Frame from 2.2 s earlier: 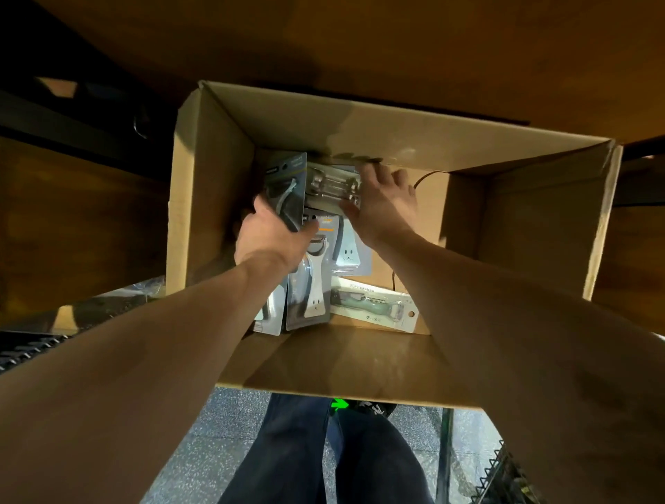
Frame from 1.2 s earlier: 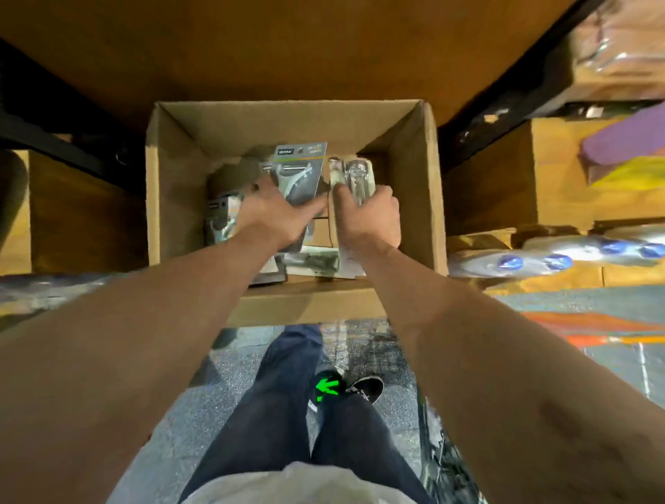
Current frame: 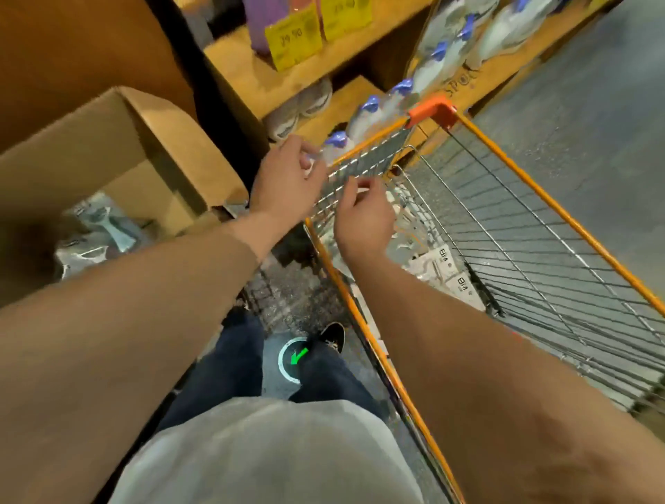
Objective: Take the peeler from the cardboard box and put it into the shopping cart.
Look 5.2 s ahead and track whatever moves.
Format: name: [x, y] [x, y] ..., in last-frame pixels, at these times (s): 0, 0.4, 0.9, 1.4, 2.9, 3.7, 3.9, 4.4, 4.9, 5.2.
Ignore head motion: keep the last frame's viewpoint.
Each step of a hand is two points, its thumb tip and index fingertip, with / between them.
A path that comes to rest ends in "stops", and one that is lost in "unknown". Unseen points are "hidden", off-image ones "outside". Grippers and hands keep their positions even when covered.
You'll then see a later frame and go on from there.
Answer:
pale peeler on grey card: [15, 276] [15, 276] [45, 277] [54, 269] [385, 178] hidden hidden hidden hidden hidden
mint peeler on grey card: [109, 221] [109, 221] [109, 221] [97, 218] [419, 226] hidden hidden hidden hidden hidden
white peeler on grey card: hidden hidden hidden hidden hidden hidden hidden [48, 281] [55, 275] [58, 260]
white peeler on grey card: [85, 257] [85, 257] [85, 257] [85, 257] [85, 257] [85, 257] [85, 257] [85, 257] [84, 250] [98, 234]
left hand: [322, 157]/[313, 154] [55, 223]/[56, 224] [86, 269]/[47, 272] [81, 268]/[44, 270] [418, 147]/[378, 150] [136, 145]/[143, 153] [65, 220]/[64, 230] [85, 276]/[64, 285] [78, 281]/[67, 288] [74, 269]/[65, 274]
right hand: [356, 176]/[355, 186] [91, 206]/[99, 208] [107, 234]/[114, 231] [88, 227]/[115, 214] [413, 216]/[429, 233] [171, 144]/[178, 152] [91, 204]/[101, 205] [101, 247]/[116, 250] [87, 252]/[115, 230] [96, 233]/[128, 220]

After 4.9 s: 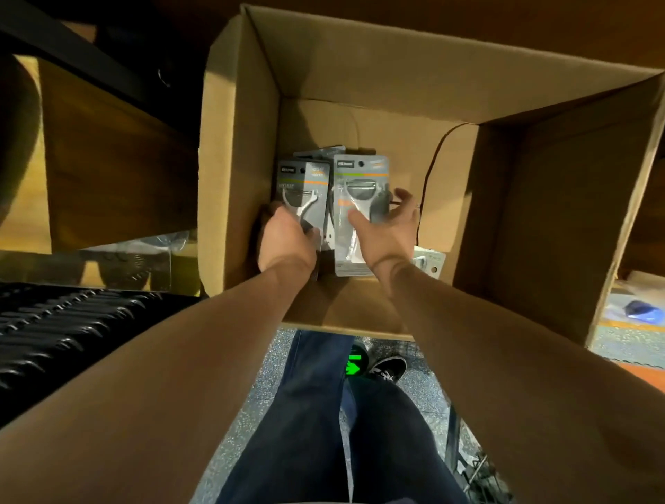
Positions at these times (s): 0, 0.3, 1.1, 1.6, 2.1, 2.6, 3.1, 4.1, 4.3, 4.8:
white peeler on grey card: [301, 208] [325, 200] outside outside outside hidden hidden hidden hidden hidden
white peeler on grey card: [359, 214] [395, 215] outside outside outside hidden hidden hidden hidden hidden
white peeler on grey card: hidden hidden hidden hidden hidden [336, 221] [310, 206] [399, 198] [536, 241] outside
green peeler on pale card: [405, 260] [405, 260] [405, 260] [405, 260] [405, 260] [405, 260] [401, 255] [501, 266] [658, 379] outside
left hand: [312, 227]/[291, 220] [322, 215]/[306, 207] outside outside outside [367, 234]/[344, 222] [341, 221]/[299, 209] [454, 234]/[397, 193] outside/[551, 253] outside
right hand: [351, 208]/[389, 197] [386, 201]/[413, 200] outside outside outside [433, 255]/[430, 251] [371, 259]/[386, 222] [519, 218]/[570, 213] outside outside

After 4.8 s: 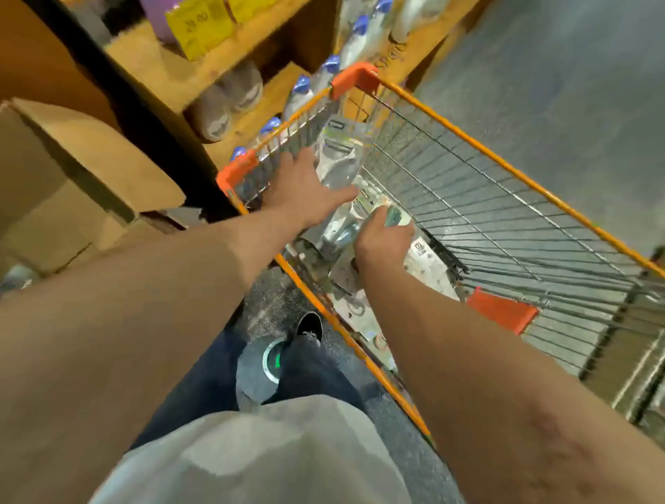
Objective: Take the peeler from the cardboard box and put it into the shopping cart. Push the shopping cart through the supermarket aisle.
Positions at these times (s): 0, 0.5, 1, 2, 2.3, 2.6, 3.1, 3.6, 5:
white peeler on grey card: [335, 171] hidden hidden hidden hidden hidden [317, 194] stops
white peeler on grey card: [16, 279] [16, 279] [16, 279] [87, 244] [139, 171] [319, 188] [385, 274] stops
orange-trimmed wire shopping cart: [442, 260] [442, 260] [442, 260] [442, 260] [442, 260] [442, 260] [442, 260] [442, 260] [388, 242]
left hand: [362, 187]/[314, 166] [245, 137]/[239, 144] outside/[2, 289] outside/[18, 280] [22, 211]/[45, 220] [265, 214]/[270, 230] [399, 276]/[386, 279] outside/[606, 415] outside
right hand: [386, 207]/[404, 229] [312, 163]/[311, 171] [19, 239]/[25, 239] [21, 241]/[36, 240] [21, 191]/[86, 183] [307, 207]/[319, 225] [453, 309]/[443, 321] outside outside

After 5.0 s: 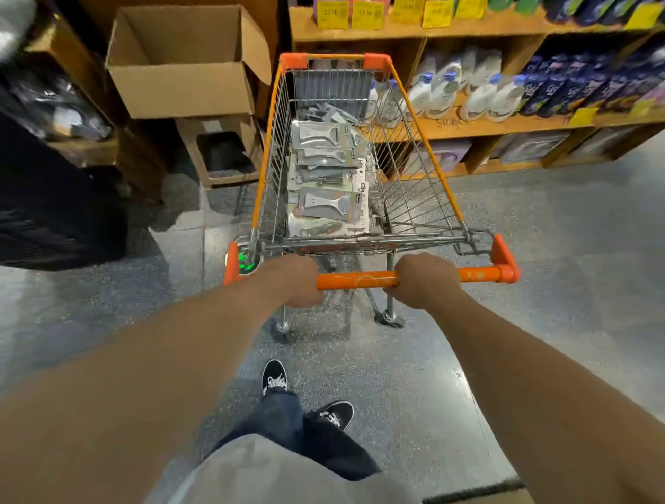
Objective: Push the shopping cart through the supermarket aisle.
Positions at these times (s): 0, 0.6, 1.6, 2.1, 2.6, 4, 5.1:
orange-trimmed wire shopping cart: [348, 177] [375, 190] [505, 225] [598, 240] outside outside outside
left hand: [317, 296]/[303, 293] [353, 326]/[338, 321] [481, 315]/[473, 307] [579, 261]/[574, 250] outside outside outside
right hand: [385, 283]/[403, 283] [428, 313]/[446, 321] [560, 355]/[571, 360] [639, 319]/[648, 331] outside outside outside

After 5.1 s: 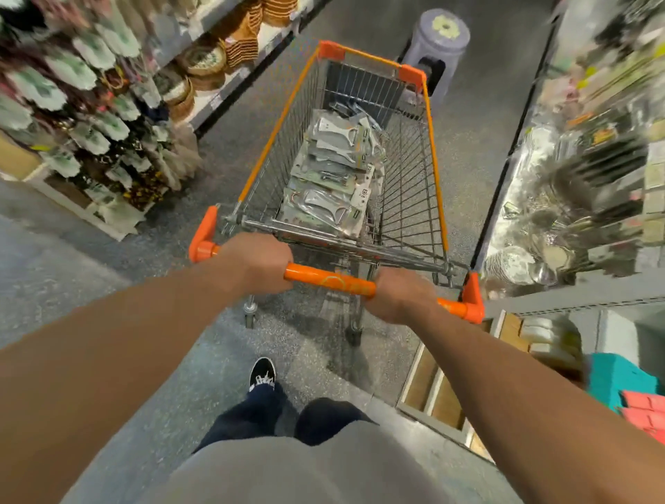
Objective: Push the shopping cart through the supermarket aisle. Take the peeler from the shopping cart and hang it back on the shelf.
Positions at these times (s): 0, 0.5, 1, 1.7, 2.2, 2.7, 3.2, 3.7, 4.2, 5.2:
orange-trimmed wire shopping cart: [351, 171] [397, 137] [436, 130] [461, 146] [459, 164] [434, 190] [408, 219] [399, 233] [384, 231] [384, 231]
left hand: [291, 277]/[271, 277] [320, 166]/[303, 160] [341, 97]/[334, 83] [366, 39]/[365, 29] [373, 12]/[376, 12] [354, 18]/[359, 7] [327, 34]/[332, 30] [319, 45]/[324, 41] [364, 20]/[374, 31] [494, 115]/[491, 117]
right hand: [361, 295]/[377, 297] [374, 201]/[388, 206] [381, 141]/[389, 147] [379, 88]/[385, 92] [363, 46]/[360, 49] [329, 45]/[327, 51] [292, 61]/[290, 62] [282, 77]/[281, 78] [375, 34]/[371, 45] [476, 126]/[470, 127]

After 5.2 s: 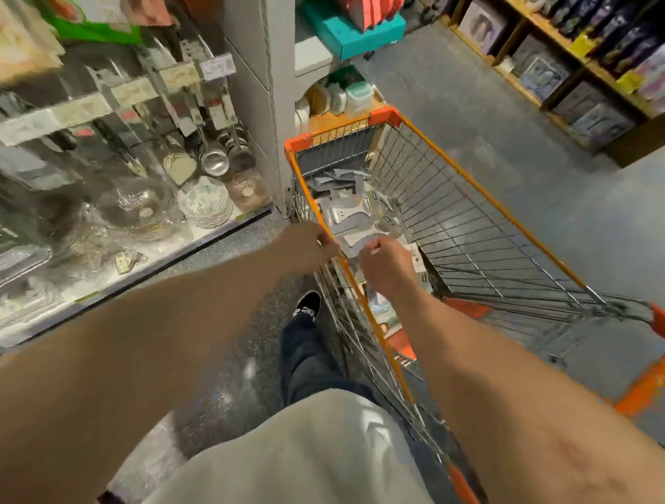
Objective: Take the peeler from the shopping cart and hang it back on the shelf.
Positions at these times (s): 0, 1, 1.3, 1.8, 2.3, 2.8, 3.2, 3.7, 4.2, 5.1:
mint peeler on grey card: hidden hidden hidden [387, 214] [377, 236] [379, 208] [373, 130] outside outside outside
white peeler on grey card: [348, 211] [357, 214] [362, 214] [358, 202] [358, 210] [360, 196] [344, 113] outside outside outside
white peeler on grey card: hidden [369, 255] [374, 254] [355, 231] [355, 239] [359, 223] [353, 144] outside outside outside
left hand: [337, 246]/[325, 256] [354, 198]/[349, 196] [356, 195]/[353, 196] [364, 182]/[346, 192] [367, 191]/[353, 199] [372, 171]/[349, 188] [360, 71]/[332, 109] outside unknown
right hand: [368, 245]/[363, 256] [384, 233]/[390, 239] [392, 230]/[391, 233] [374, 208]/[371, 204] [378, 234]/[387, 248] [386, 214]/[386, 218] [386, 119]/[377, 130] outside outside outside

